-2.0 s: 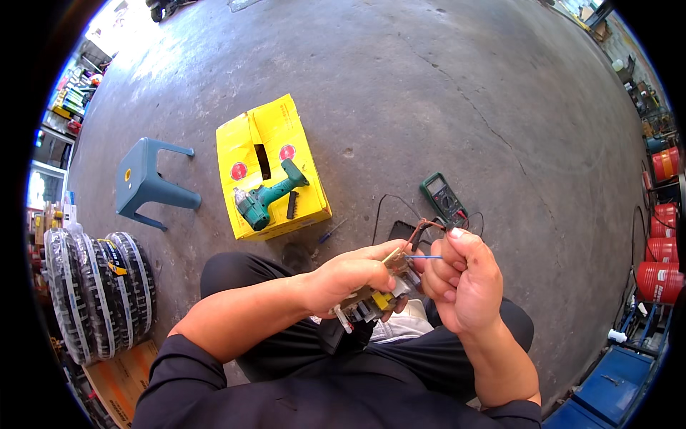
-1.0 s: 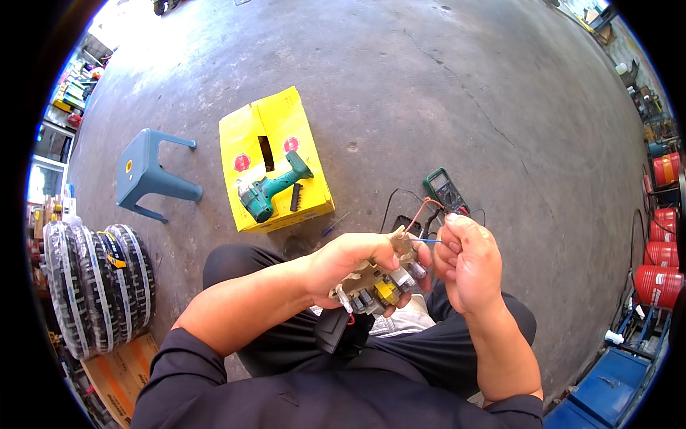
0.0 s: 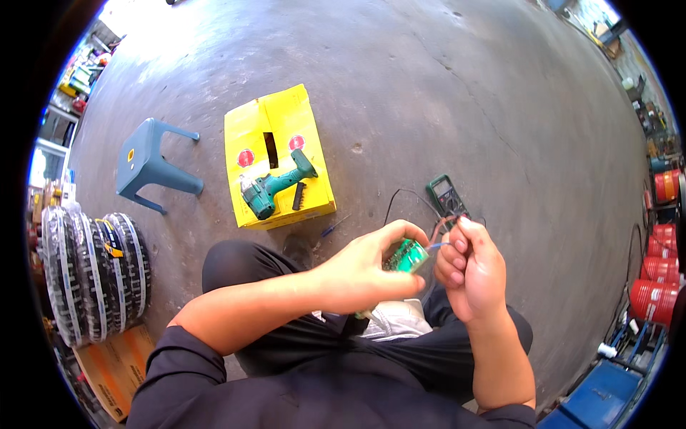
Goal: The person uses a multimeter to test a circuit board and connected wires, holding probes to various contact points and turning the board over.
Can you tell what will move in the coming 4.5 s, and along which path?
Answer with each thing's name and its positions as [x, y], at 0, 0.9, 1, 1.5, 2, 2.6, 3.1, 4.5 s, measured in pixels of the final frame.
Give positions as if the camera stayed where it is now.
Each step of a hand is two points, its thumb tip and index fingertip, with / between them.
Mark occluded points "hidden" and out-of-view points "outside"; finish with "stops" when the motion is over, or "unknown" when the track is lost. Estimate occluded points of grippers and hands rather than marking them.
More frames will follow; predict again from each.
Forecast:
green circuit board with attached wires: [401, 261] [398, 257] [397, 256] [398, 261] [412, 280] [412, 278] [414, 278] [390, 300]
left hand: [418, 285]/[423, 250] [413, 283]/[402, 230] [415, 284]/[404, 230] [417, 284]/[407, 240] [421, 297]/[419, 253] [421, 278]/[419, 265] [421, 282]/[421, 264] [407, 263]/[410, 265]
right hand: [467, 217]/[463, 247] [470, 212]/[449, 228] [467, 215]/[443, 218] [461, 221]/[444, 218] [463, 221]/[444, 221] [455, 225]/[438, 225] [462, 225]/[441, 225] [449, 224]/[426, 224]

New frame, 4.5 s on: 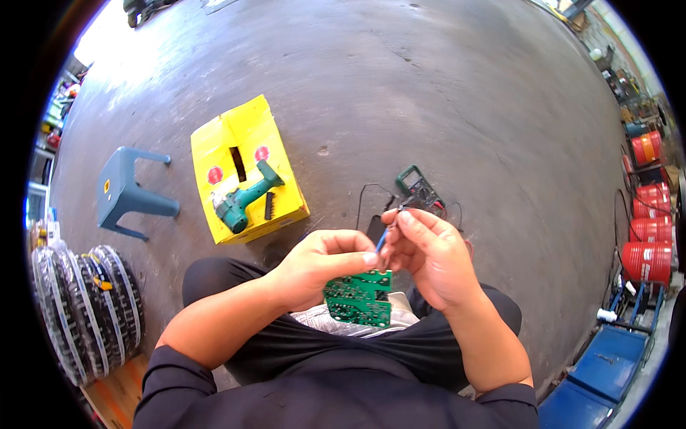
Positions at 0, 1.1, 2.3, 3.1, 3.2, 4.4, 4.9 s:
green circuit board with attached wires: [359, 297] [352, 267] [343, 298] [361, 288] stops
red multimeter probe: hidden [454, 246] [389, 270] [394, 278] [394, 278] [395, 287] [395, 283]
black plastic housing shell: hidden [374, 243] hidden hidden hidden [338, 237] [344, 239]
left hand: [370, 258]/[373, 260] [361, 239]/[361, 247] [361, 256]/[363, 269] [375, 293]/[375, 274] [375, 292]/[375, 274] [377, 289]/[378, 270] [379, 298]/[376, 267]
right hand: [406, 214]/[385, 218] [449, 246]/[447, 243] [388, 278]/[388, 262] [396, 284]/[397, 272] [396, 285]/[397, 272] [402, 294]/[398, 281] [402, 291]/[399, 279]

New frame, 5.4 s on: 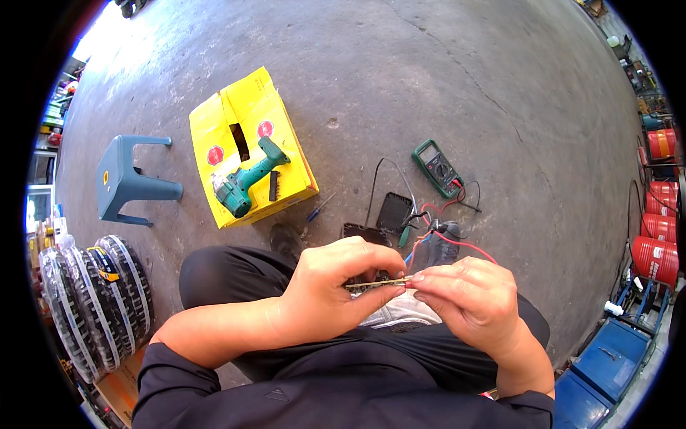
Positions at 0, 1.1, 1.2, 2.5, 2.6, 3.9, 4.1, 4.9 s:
green circuit board with attached wires: [374, 284] hidden hidden [358, 332] [358, 334] [365, 328] stops
red multimeter probe: [417, 282] [430, 324] [427, 321] [418, 331] [418, 332] [428, 325] stops
black multimeter probe: [468, 206] [468, 206] [478, 207] [511, 267] [503, 271] [477, 301] stops
black plastic housing shell: [364, 236] [363, 272] [359, 274] [350, 285] [350, 286] [368, 279] [373, 283] [364, 280]
left hand: [396, 292]/[398, 269] [387, 326]/[401, 323] [388, 329]/[401, 326] [378, 336]/[373, 325] [376, 337]/[370, 326] [384, 333]/[377, 320] stops
right hand: [419, 294]/[422, 281] [494, 202]/[495, 201] [483, 215]/[486, 212] [506, 228]/[474, 263] [498, 239]/[470, 269] [448, 304]/[447, 289] stops

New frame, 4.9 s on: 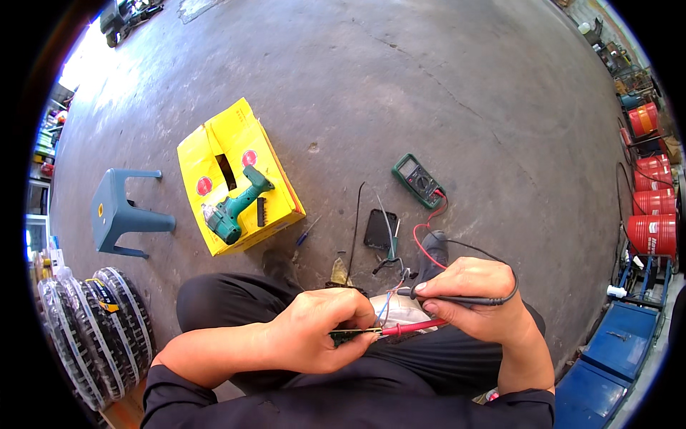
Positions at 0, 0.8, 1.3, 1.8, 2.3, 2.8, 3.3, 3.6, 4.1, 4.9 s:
green circuit board with attached wires: [352, 335] [351, 333] [353, 334] [366, 323] [363, 333] [372, 333] [370, 330] stops
red multimeter probe: [411, 327] [411, 327] [411, 325] [406, 336] [399, 341] [400, 334] stops
black multimeter probe: [450, 297] [452, 297] [453, 296] [465, 327] [458, 333] [448, 333] stops
black plastic housing shell: [345, 290] [346, 289] [348, 290] [340, 277] [339, 279] [345, 296] [343, 286] [343, 292] stops
left hand: [369, 337]/[358, 326] [370, 338]/[358, 326] [372, 336]/[363, 328] [369, 353]/[373, 346] [370, 355]/[366, 363] [369, 347]/[363, 347] [368, 348]/[363, 345] [369, 346]/[367, 344] [367, 349]/[372, 340] [368, 344]/[371, 339]

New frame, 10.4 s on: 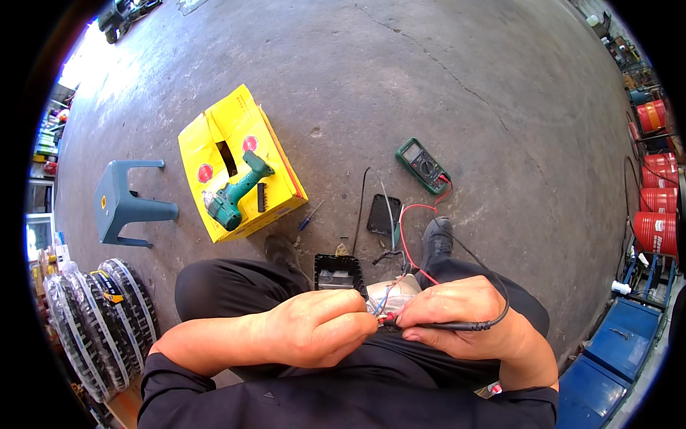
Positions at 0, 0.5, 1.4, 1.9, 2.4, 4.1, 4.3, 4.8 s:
green circuit board with attached wires: [374, 313] [375, 312] [336, 323] [344, 337] [344, 332] [356, 331] stops
red multimeter probe: [390, 316] [391, 314] [433, 269] [383, 286] [384, 293] [383, 305] stops
black multimeter probe: [438, 325] [439, 323] [477, 272] [422, 305] [447, 298] [437, 305] [433, 310] [433, 313]
left hand: [365, 333]/[371, 324] [367, 330]/[369, 323] [370, 304]/[366, 281] [377, 299]/[389, 281] [379, 290]/[387, 279] [379, 305]/[382, 290] [380, 307]/[379, 293] [380, 309]/[379, 299]
right hand: [407, 336]/[406, 322] [408, 333]/[409, 317] [433, 289]/[441, 273] [386, 302]/[396, 291] [433, 298]/[408, 282] [413, 298]/[401, 270] [408, 303]/[395, 285] [407, 305]/[396, 289]

